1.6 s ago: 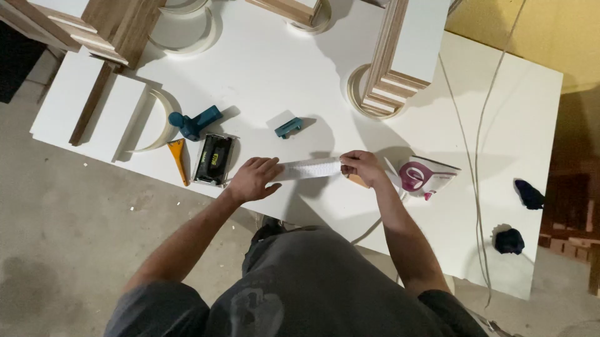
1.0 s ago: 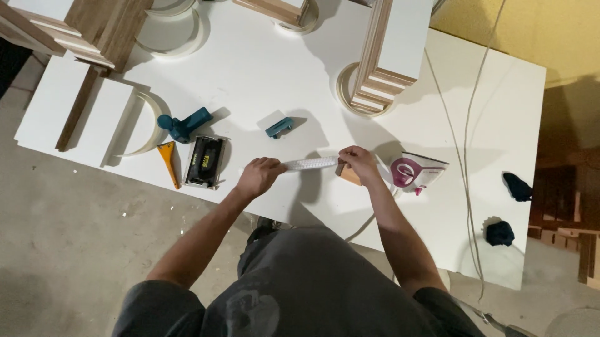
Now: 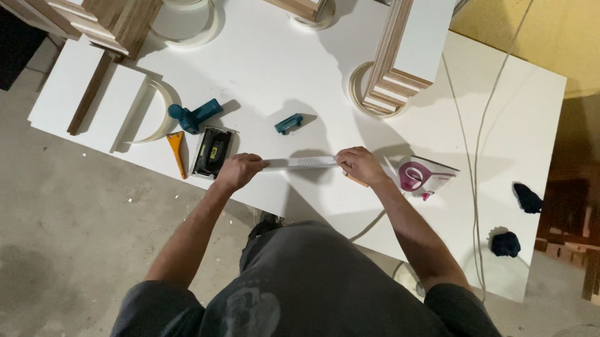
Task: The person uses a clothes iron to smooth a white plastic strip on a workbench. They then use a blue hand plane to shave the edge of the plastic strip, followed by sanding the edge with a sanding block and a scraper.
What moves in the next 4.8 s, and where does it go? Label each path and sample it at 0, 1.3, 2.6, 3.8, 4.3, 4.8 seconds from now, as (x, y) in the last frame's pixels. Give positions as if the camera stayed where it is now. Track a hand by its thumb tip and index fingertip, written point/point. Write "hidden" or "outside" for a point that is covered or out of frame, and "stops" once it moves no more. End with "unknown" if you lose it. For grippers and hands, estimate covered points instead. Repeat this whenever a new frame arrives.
white and purple clothes iron: (424, 176) (410, 161) (319, 160) (309, 162) (355, 163) (340, 162)
folded white paper strip: (300, 163) (310, 161) (283, 161) (277, 165) (297, 163) (293, 163)
small white edge-banded board: (283, 167) (298, 164) (277, 166) (274, 170) (289, 169) (284, 169)
left hand: (262, 167)/(269, 164) (306, 164)/(309, 164) (265, 167)/(266, 162) (254, 165)/(242, 157) stops
right hand: (339, 163)/(339, 163) (405, 169)/(423, 157) (312, 159)/(329, 151) (300, 162)/(320, 154) (349, 159)/(367, 153) (333, 161)/(351, 154)

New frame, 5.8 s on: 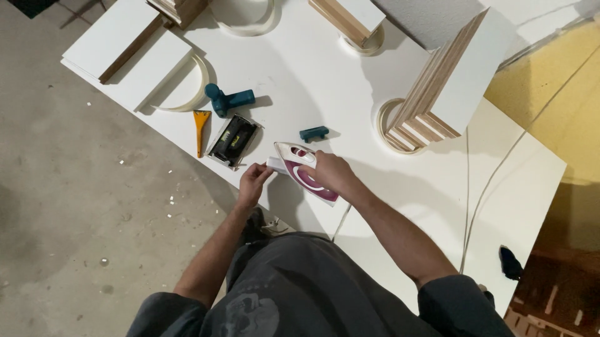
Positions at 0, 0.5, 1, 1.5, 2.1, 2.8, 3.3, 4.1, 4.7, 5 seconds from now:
white and purple clothes iron: (306, 170) (285, 166) (273, 166) (308, 171) (276, 164) (308, 169) (279, 163) (332, 177) (358, 184) (357, 183)
folded white paper strip: (278, 166) (267, 167) (343, 178) (278, 167) (342, 176) (277, 166) (344, 178) (296, 172) (317, 177) (316, 176)
left hand: (272, 169)/(268, 171) (261, 173)/(262, 166) (271, 173)/(268, 164) (273, 170)/(270, 161) (272, 171)/(270, 164) (272, 171)/(270, 162) (271, 170)/(268, 165) (283, 175)/(280, 179) (302, 171)/(299, 180) (302, 170)/(300, 180)
right hand: (299, 168)/(317, 164) (278, 161)/(297, 158) (264, 161)/(284, 157) (301, 169)/(322, 166) (265, 161)/(287, 158) (302, 169)/(321, 165) (267, 162)/(288, 159) (323, 177)/(341, 174) (350, 182)/(364, 178) (349, 181)/(363, 177)

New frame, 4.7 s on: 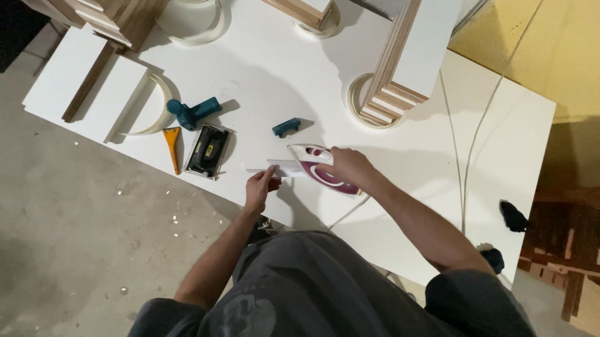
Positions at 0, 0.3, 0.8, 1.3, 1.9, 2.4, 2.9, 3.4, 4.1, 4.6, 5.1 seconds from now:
white and purple clothes iron: (324, 168) (323, 167) (351, 169) (308, 167) (267, 165) (241, 166) (392, 152) (416, 177) stops
folded white paper strip: (290, 168) (289, 168) (303, 168) (280, 169) (253, 170) (319, 166) (266, 127) (261, 77) stops
small white edge-banded board: (260, 169) (260, 169) (260, 169) (260, 169) (260, 169) (260, 169) (260, 169) (260, 169) (290, 163) (285, 163) (277, 164)
small tan wooden block: (351, 181) (351, 181) (351, 181) (351, 181) (351, 181) (351, 181) (351, 181) (351, 181) (350, 179) (337, 163) (296, 161)
left hand: (274, 166)/(276, 175) (275, 165)/(277, 175) (275, 165)/(276, 175) (275, 175)/(272, 174) (243, 172)/(242, 173) (234, 181)/(237, 175) (213, 121)/(212, 122) (233, 114)/(227, 113) (268, 170)/(259, 159) (263, 171)/(255, 163) (262, 172)/(257, 164)
right hand: (318, 167)/(334, 161) (317, 167)/(333, 160) (345, 168)/(362, 163) (300, 166)/(317, 159) (257, 163)/(276, 155) (227, 165)/(249, 157) (391, 166)/(410, 174) (399, 187)/(411, 194) (343, 191)/(358, 179) (347, 170)/(343, 158) (291, 169)/(289, 152)

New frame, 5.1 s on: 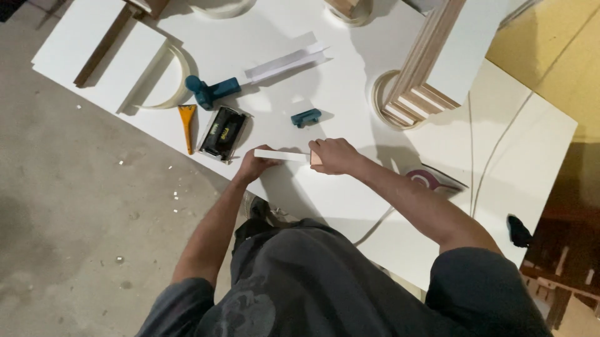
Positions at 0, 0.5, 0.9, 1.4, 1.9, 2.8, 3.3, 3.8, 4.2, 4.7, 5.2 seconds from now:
small white edge-banded board: (295, 157) (255, 152) (270, 154) (307, 157) (300, 157) (259, 156) (298, 157) (304, 159) (302, 160) (301, 162) (284, 166)
small tan wooden block: (317, 158) (262, 150) (297, 161) (374, 177) (327, 163) (260, 155) (333, 165) (360, 178) (365, 178) stops
large teal end trimmer with handle: (211, 91) (211, 91) (211, 91) (211, 91) (211, 91) (211, 91) (211, 91) (211, 91) (211, 91) (215, 84) (327, 124)
left hand: (280, 165)/(275, 156) (272, 161)/(273, 156) (278, 164)/(274, 155) (280, 164)/(275, 155) (280, 165)/(274, 155) (271, 164)/(274, 157) (280, 164)/(274, 156) (279, 165)/(272, 155) (234, 149)/(232, 138) (205, 85)/(196, 81) (316, 119)/(315, 97)
right hand: (313, 167)/(312, 148) (256, 159)/(258, 140) (293, 168)/(292, 149) (372, 184)/(376, 167) (326, 170)/(324, 149) (256, 163)/(257, 143) (332, 171)/(331, 150) (352, 180)/(364, 171) (334, 173)/(344, 162) (331, 174)/(341, 171) (299, 150)/(308, 143)

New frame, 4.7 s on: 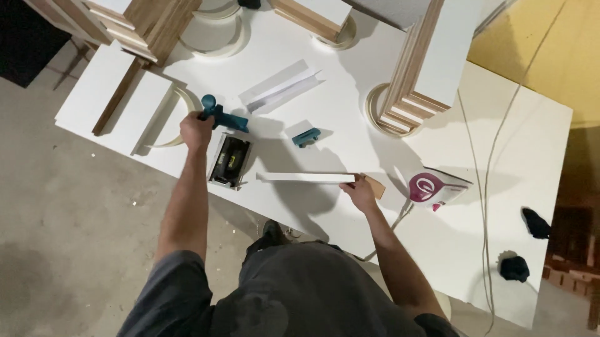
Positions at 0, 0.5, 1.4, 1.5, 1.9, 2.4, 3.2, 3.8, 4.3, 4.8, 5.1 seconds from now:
small white edge-banded board: (308, 178) (293, 182) (314, 176) (315, 176) (311, 179) (284, 177) (289, 180) (307, 182) (307, 182) (309, 181) (311, 178)
large teal end trimmer with handle: (220, 116) (330, 138) (352, 160) (352, 161) (352, 171) (347, 177) (361, 173) (292, 217) (218, 242) (254, 195) (253, 184)
left hand: (212, 118)/(203, 115) (318, 134)/(314, 114) (350, 170)/(341, 159) (350, 172)/(342, 160) (346, 179)/(340, 170) (338, 183)/(337, 167) (338, 189)/(343, 159) (282, 209)/(277, 221) (229, 235)/(224, 240) (248, 202)/(244, 194) (248, 187)/(245, 184)
right hand: (339, 186)/(348, 182) (306, 164)/(313, 158) (337, 183)/(341, 185) (337, 183)/(341, 186) (339, 183)/(341, 193) (346, 186)/(344, 193) (366, 164)/(363, 174) (305, 205)/(292, 203) (234, 260)/(238, 242) (270, 206)/(266, 190) (268, 197)/(266, 166)

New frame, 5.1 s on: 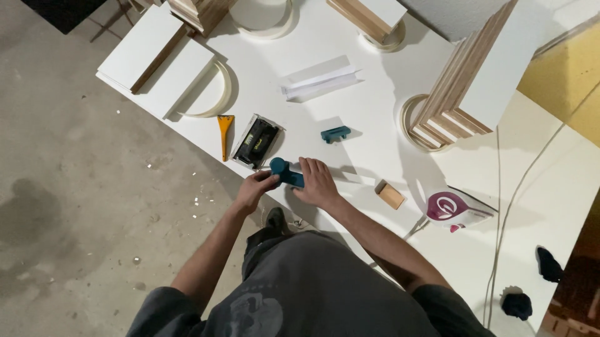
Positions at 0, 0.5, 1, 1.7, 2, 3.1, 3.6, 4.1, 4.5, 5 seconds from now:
small white edge-banded board: (339, 178) (341, 176) (345, 177) (311, 170) (317, 175) (318, 196) (314, 208) (313, 210) stops
large teal end trimmer with handle: (286, 174) (289, 161) (286, 161) (161, 224) (233, 117) (257, 81) stops
small teal edge trimmer: (336, 134) (336, 134) (336, 134) (336, 134) (336, 134) (336, 134) (336, 134) (336, 134) (336, 134) (325, 187)
left hand: (281, 176)/(276, 172) (289, 162)/(278, 162) (291, 145)/(282, 156) (162, 230)/(159, 235) (230, 119)/(223, 120) (286, 202)/(308, 181) (301, 216)/(315, 193) (318, 211)/(337, 211) (313, 214)/(334, 213) (313, 197)/(327, 215)
right hand: (295, 189)/(300, 158) (294, 170)/(300, 164) (292, 170)/(298, 162) (297, 164)/(305, 159) (333, 184)/(330, 173) (294, 219)/(309, 217) (312, 219)/(308, 225) (275, 213)/(268, 214) (323, 141)/(313, 140) (317, 181)/(347, 198)

